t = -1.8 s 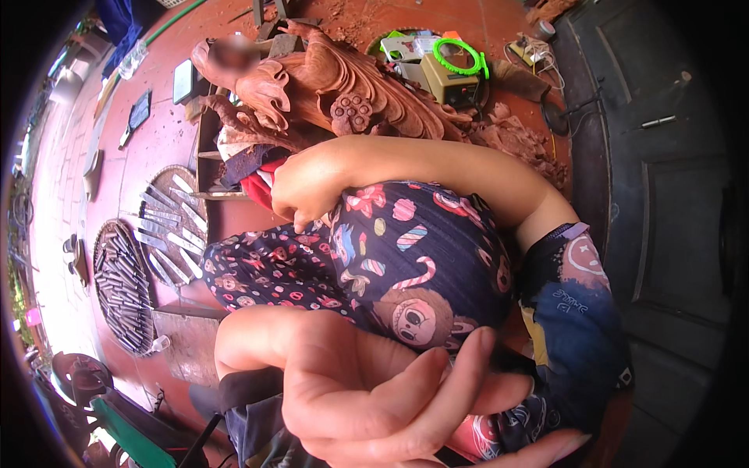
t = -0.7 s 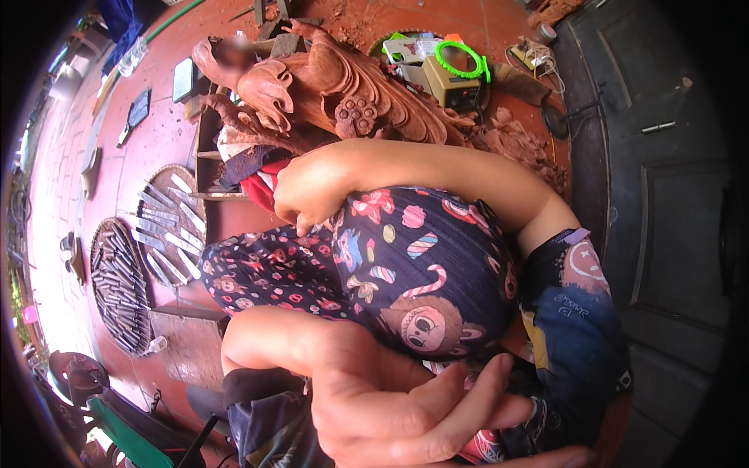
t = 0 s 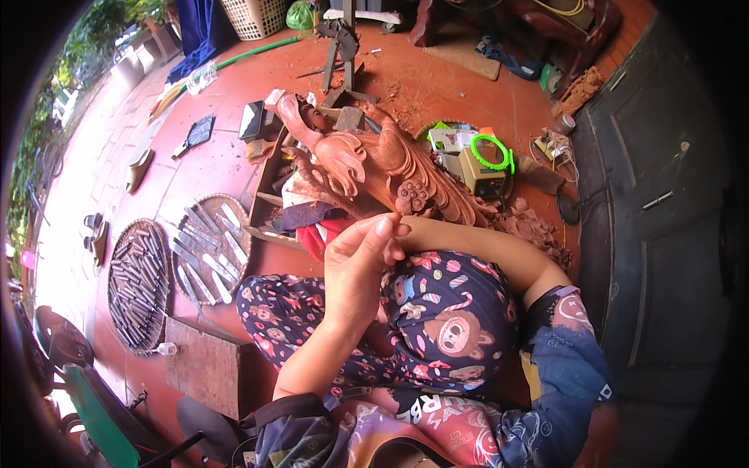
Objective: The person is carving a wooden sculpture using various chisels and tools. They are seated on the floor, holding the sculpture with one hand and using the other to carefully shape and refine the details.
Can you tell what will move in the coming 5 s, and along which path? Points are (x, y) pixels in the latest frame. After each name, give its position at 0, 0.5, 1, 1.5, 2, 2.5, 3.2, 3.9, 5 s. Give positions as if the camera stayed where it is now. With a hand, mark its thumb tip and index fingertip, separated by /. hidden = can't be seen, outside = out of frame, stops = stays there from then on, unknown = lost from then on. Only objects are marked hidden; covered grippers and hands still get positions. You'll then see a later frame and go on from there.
left hand: (380, 225)/(394, 212) (426, 320)/(426, 285) (367, 346)/(365, 329) (369, 336)/(358, 320) (374, 337)/(361, 316) (366, 344)/(362, 330) (285, 295)/(269, 285) (239, 321)/(245, 323) (218, 283)/(211, 287)
right hand: (383, 279)/(383, 280) (358, 288)/(355, 277) (342, 299)/(338, 288) (325, 303)/(304, 294) (350, 305)/(341, 294) (364, 311)/(361, 304) (292, 309)/(264, 302) (386, 321)/(391, 314) (392, 308)/(383, 302)

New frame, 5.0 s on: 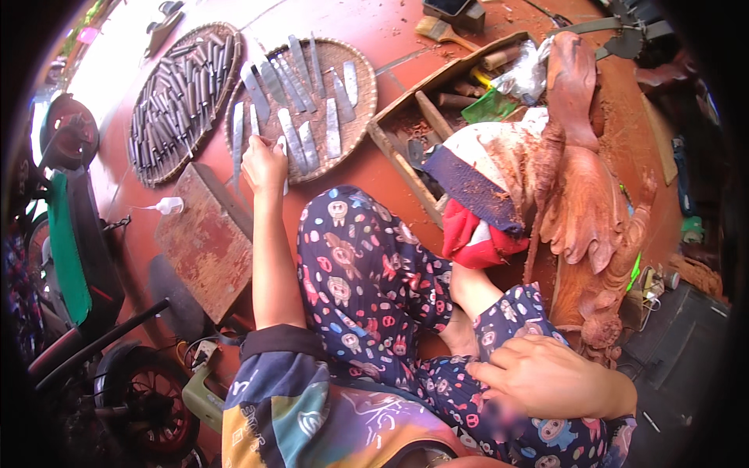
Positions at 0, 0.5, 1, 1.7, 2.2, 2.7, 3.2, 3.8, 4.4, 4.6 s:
flat steel scraper blade: (282, 164) (283, 182) (669, 328) (657, 254) (653, 251) (657, 248) (657, 243) (649, 234) (648, 224) (649, 223)
left hand: (282, 146)/(269, 146) (281, 157)/(266, 167) (563, 391)/(565, 351) (623, 397)/(670, 338) (621, 393)/(666, 333) (622, 384)/(665, 330) (625, 380)/(667, 323) (628, 375)/(670, 315) (624, 367)/(669, 308) unknown
right hand: (495, 394)/(491, 377) (502, 368)/(471, 341) (636, 322)/(643, 291) (610, 264)/(616, 256) (615, 254)/(617, 252) (612, 259)/(614, 254) (613, 257)/(615, 250) (611, 258)/(610, 250) (608, 252)/(606, 238) (612, 248)/(609, 237)

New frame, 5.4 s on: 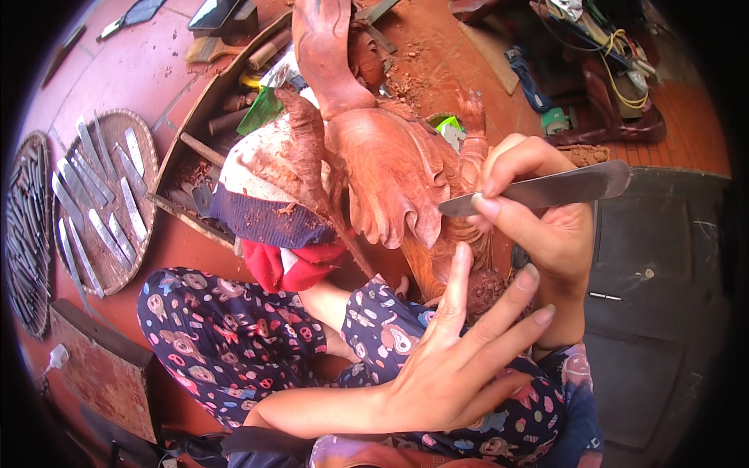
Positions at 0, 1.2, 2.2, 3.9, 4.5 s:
flat steel scraper blade: (536, 191) (499, 187) (503, 191) (503, 192) (500, 174)
left hand: (520, 380)/(548, 309) (507, 337)/(520, 244) (497, 347)/(515, 262) (502, 332)/(512, 241) (501, 315)/(503, 220)
right hand: (483, 206)/(483, 199) (450, 209)/(449, 205) (440, 208)/(455, 207) (459, 218)/(460, 204) (456, 202)/(455, 190)

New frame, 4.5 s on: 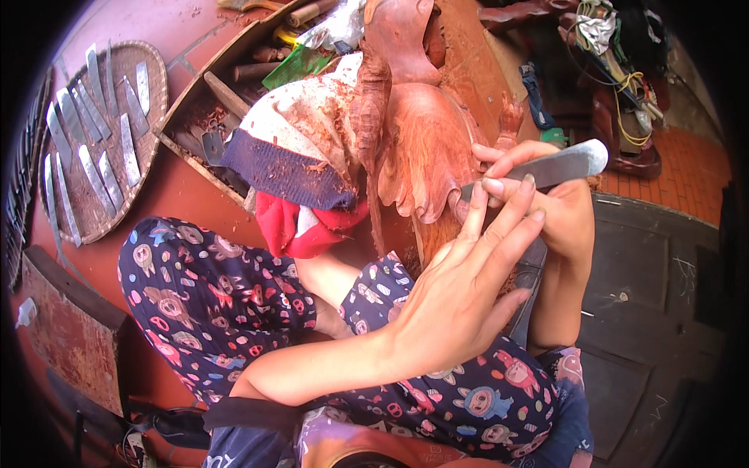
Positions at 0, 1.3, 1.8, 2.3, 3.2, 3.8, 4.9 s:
flat steel scraper blade: (536, 174) (536, 178) (538, 180) (541, 189) (546, 178) (543, 164) (541, 162)
left hand: (512, 302)/(536, 213) (521, 314)/(542, 224) (524, 313)/(543, 221) (527, 326)/(551, 235) (534, 340)/(554, 234) (539, 330)/(546, 211) (538, 320)/(526, 194)
right hand: (493, 191)/(493, 180) (492, 204)/(499, 188) (494, 196)/(497, 180) (499, 204)/(499, 198) (495, 204)/(494, 188) stops

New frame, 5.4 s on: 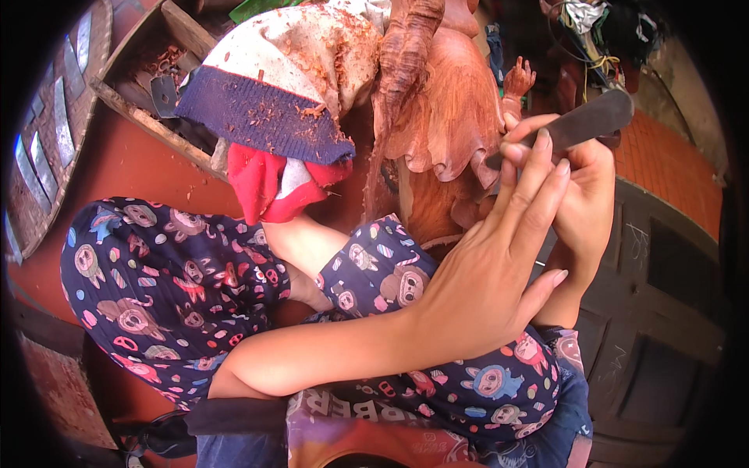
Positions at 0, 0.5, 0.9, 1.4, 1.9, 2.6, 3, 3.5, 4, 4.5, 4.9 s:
flat steel scraper blade: (562, 130) (560, 131) (587, 154) (564, 147) (553, 137) (564, 139) (561, 131) (559, 147) (575, 145) (576, 139) (575, 160)
left hand: (550, 278)/(555, 162) (552, 289)/(555, 169) (546, 295)/(572, 185) (539, 311)/(582, 222) (528, 292)/(565, 193) (533, 284)/(567, 185) (546, 290)/(567, 184) (546, 292)/(569, 187) (546, 292)/(575, 191) (545, 285)/(576, 189) unknown
right hand: (510, 153)/(512, 142) (514, 151)/(511, 137) (536, 152)/(540, 132) (512, 163)/(520, 150) (504, 153)/(509, 144) (509, 148)/(513, 140) (511, 149)/(515, 144) (512, 157)/(518, 148) (525, 156)/(528, 148) (528, 157)/(529, 148) (529, 167)/(528, 153)

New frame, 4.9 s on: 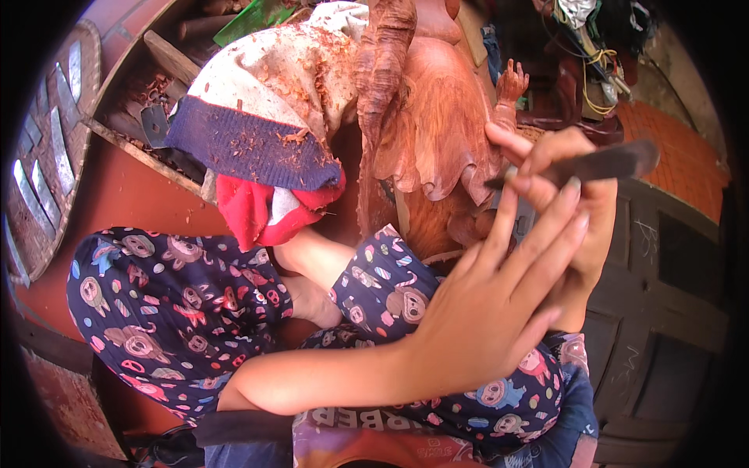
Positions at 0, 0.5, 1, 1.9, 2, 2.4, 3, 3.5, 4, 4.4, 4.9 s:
flat steel scraper blade: (572, 167) (574, 164) (570, 137) (566, 138) (559, 156) (561, 139) (560, 134) (554, 144) (559, 149) (544, 119) (497, 126)
right hand: (524, 178)/(522, 163) (508, 175)/(516, 165) (510, 161)/(514, 149) (504, 160)/(512, 149) (501, 170)/(508, 158) (503, 164)/(509, 158) (505, 158)/(510, 152) (502, 167)/(508, 162) (504, 162)/(512, 156) (503, 155)/(506, 144) (479, 153)/(488, 143)

